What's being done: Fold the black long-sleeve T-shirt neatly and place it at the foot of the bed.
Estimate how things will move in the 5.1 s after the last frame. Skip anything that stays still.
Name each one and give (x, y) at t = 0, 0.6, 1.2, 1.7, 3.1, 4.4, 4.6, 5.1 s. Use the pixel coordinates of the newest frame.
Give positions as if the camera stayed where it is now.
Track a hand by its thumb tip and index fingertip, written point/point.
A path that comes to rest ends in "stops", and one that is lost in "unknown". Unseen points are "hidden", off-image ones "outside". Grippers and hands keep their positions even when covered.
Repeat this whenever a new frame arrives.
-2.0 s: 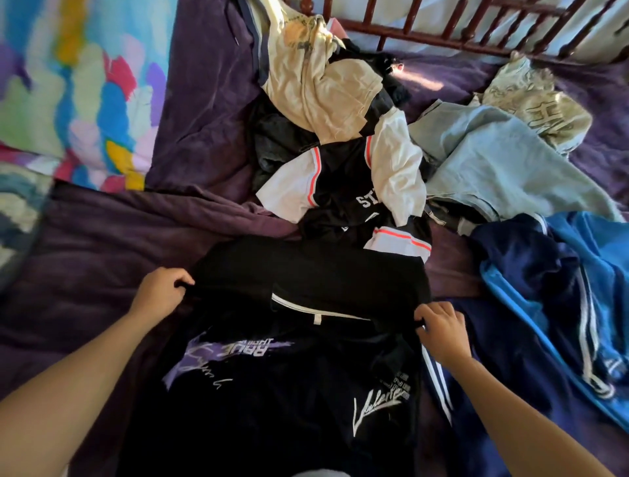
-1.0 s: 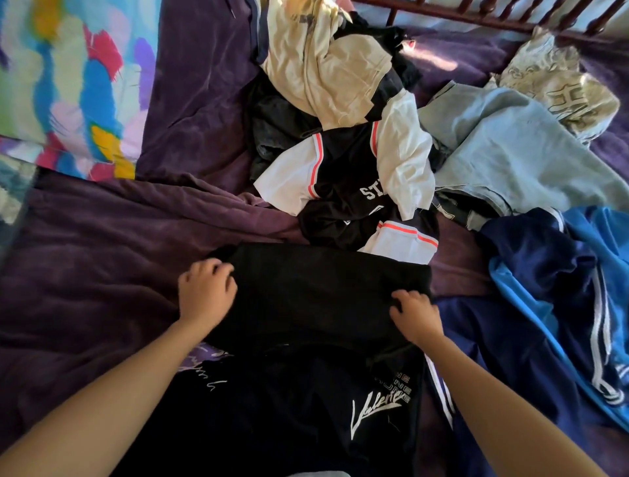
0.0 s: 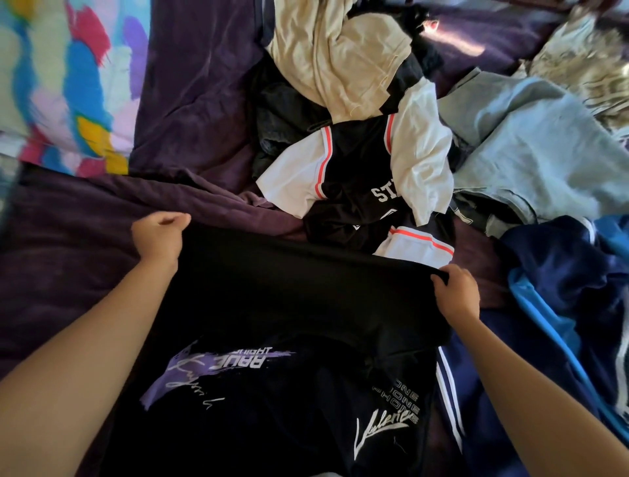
black long-sleeve T-shirt with purple and white print: (285, 359) (290, 361) (292, 348) (278, 395) (282, 398) (290, 381) (296, 377) (413, 380)
left hand: (190, 216)/(186, 213) (230, 258)/(251, 218) (217, 205)/(219, 200) (164, 331)/(178, 315) outside/(222, 424) (193, 460)/(211, 428) (198, 428)/(210, 405) (307, 378)/(327, 369)
right hand: (436, 275)/(443, 272) (420, 283)/(421, 257) (456, 261)/(462, 246) (451, 361)/(457, 349) outside/(361, 455) (381, 446)/(376, 414) (394, 437)/(390, 404) outside

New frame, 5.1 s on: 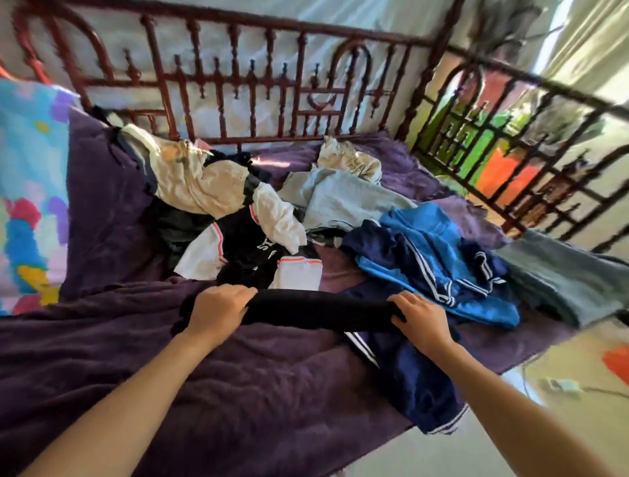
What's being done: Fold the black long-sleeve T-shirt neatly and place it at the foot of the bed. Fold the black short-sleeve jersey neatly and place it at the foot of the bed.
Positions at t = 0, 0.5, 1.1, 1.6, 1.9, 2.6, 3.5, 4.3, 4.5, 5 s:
black long-sleeve T-shirt with purple and white print: (310, 309) (454, 336) (570, 351) (547, 275) (518, 232) (465, 212) stops
left hand: (243, 309)/(250, 295) (410, 290)/(417, 286) (551, 290)/(551, 288) (524, 217)/(523, 220) (514, 175)/(510, 181) (437, 216)/(442, 208) (451, 207)/(452, 193) (341, 380)/(304, 372) (291, 445)/(253, 439) (154, 382)/(123, 379)
right hand: (394, 327)/(388, 305) (579, 379)/(592, 358) outside outside (594, 237)/(595, 234) (491, 246)/(490, 242) (501, 207)/(495, 209) (429, 279)/(387, 261) (377, 293)/(353, 271) (267, 281)/(256, 263)

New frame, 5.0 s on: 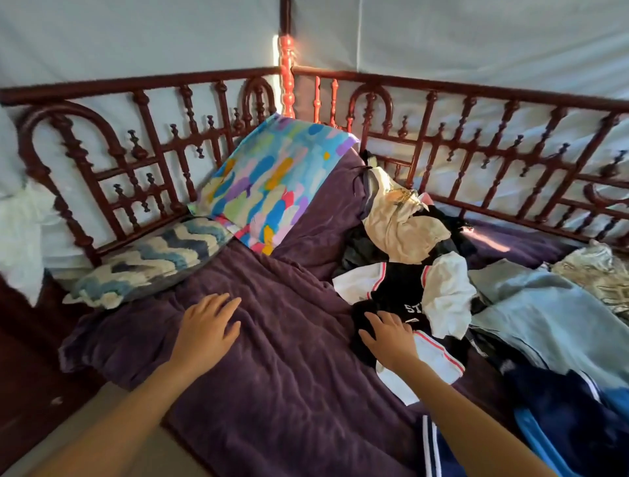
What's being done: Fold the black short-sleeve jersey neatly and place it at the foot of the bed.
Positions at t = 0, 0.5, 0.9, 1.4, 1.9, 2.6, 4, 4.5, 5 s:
black number 23 jersey with white short sleeves: (398, 315) (398, 315) (398, 315) (398, 315) (392, 316) (343, 331) (327, 341) (358, 292) (393, 265)
left hand: (237, 323)/(231, 309) (277, 285)/(277, 281) (320, 298)/(326, 286) (346, 330)/(356, 313) (361, 335)/(368, 327) (279, 330)/(281, 327) (338, 306)/(343, 286) (353, 250)/(358, 234) (382, 195)/(395, 165)
right hand: (359, 328)/(365, 308) (383, 332)/(398, 321) (393, 354)/(410, 347) (395, 341)/(408, 337) (419, 362)/(415, 370) (405, 393)/(410, 398) (400, 331)/(399, 322) (423, 187)/(410, 172) (488, 29)/(431, 1)

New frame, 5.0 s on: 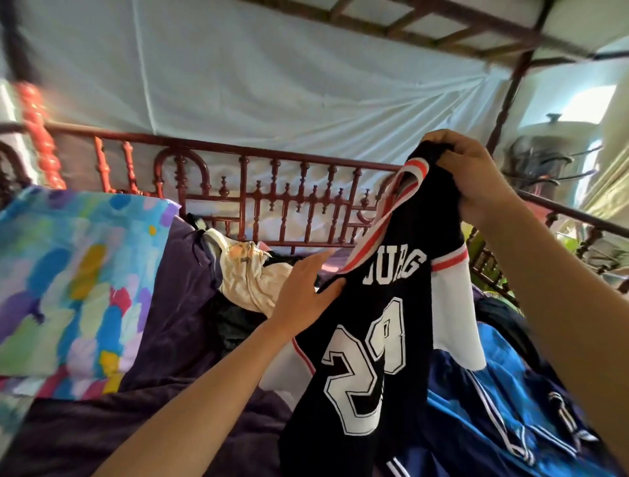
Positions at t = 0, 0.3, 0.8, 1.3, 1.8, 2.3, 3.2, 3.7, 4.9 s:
black number 23 jersey with white short sleeves: (369, 334) (383, 342) (381, 346) (354, 370) (349, 404) (337, 410) (291, 397) (283, 394) (273, 418)
left hand: (341, 278)/(333, 247) (364, 277)/(367, 250) (322, 322)/(328, 307) (274, 308)/(279, 282) (271, 374)/(285, 344) (246, 310)/(266, 293) (216, 261)/(218, 240) (255, 341)/(236, 319) outside
right hand: (416, 161)/(417, 153) (434, 152)/(430, 141) (454, 161)/(461, 151) (448, 234)/(444, 228) (431, 289)/(431, 273) (437, 293)/(423, 276) (380, 267)/(375, 258) (322, 335)/(323, 321) outside

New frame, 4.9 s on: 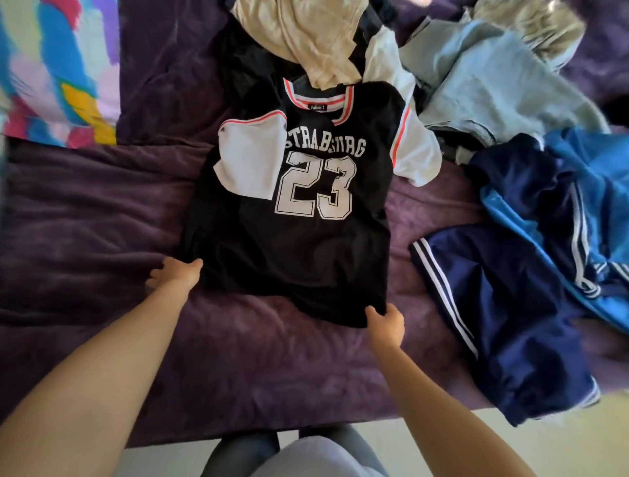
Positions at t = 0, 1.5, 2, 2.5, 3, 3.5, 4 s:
black number 23 jersey with white short sleeves: (305, 207) (305, 260) (302, 241) (302, 228) (281, 207) (293, 217) (281, 195)
left hand: (196, 260)/(167, 265) (206, 283)/(175, 270) (232, 234)/(214, 189) (233, 207)/(215, 175) (84, 118)/(111, 125) (141, 146)/(132, 162) (175, 104)/(177, 100)
right hand: (372, 308)/(371, 312) (404, 287)/(415, 275) (331, 227)/(336, 219) (291, 190)/(296, 184) (263, 153)/(268, 146) (255, 162)/(258, 156) (300, 170)/(302, 164)

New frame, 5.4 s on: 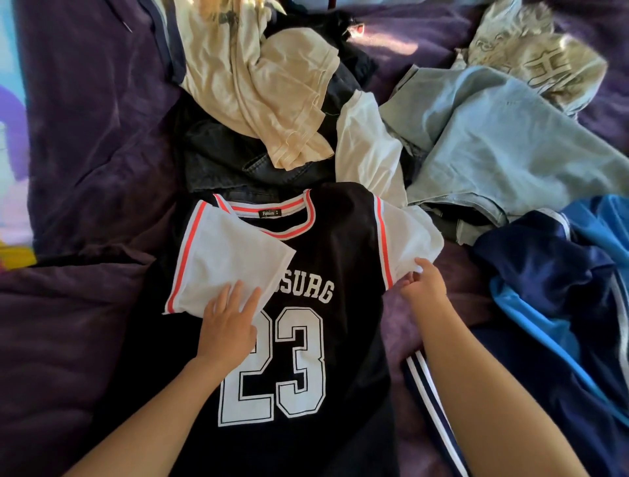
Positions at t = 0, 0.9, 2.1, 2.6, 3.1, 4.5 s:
black number 23 jersey with white short sleeves: (270, 349) (267, 352) (270, 354) (265, 353) (266, 339) (261, 417)
left hand: (235, 358)/(246, 310) (277, 317)/(263, 294) (251, 295)/(267, 281) (239, 281)/(249, 269) (183, 210)/(176, 197) (167, 398)/(176, 352)
right hand: (413, 260)/(416, 262) (344, 327)/(329, 290) (332, 327)/(318, 308) (299, 325)/(305, 307) (329, 207)/(336, 186) (354, 357)/(352, 332)

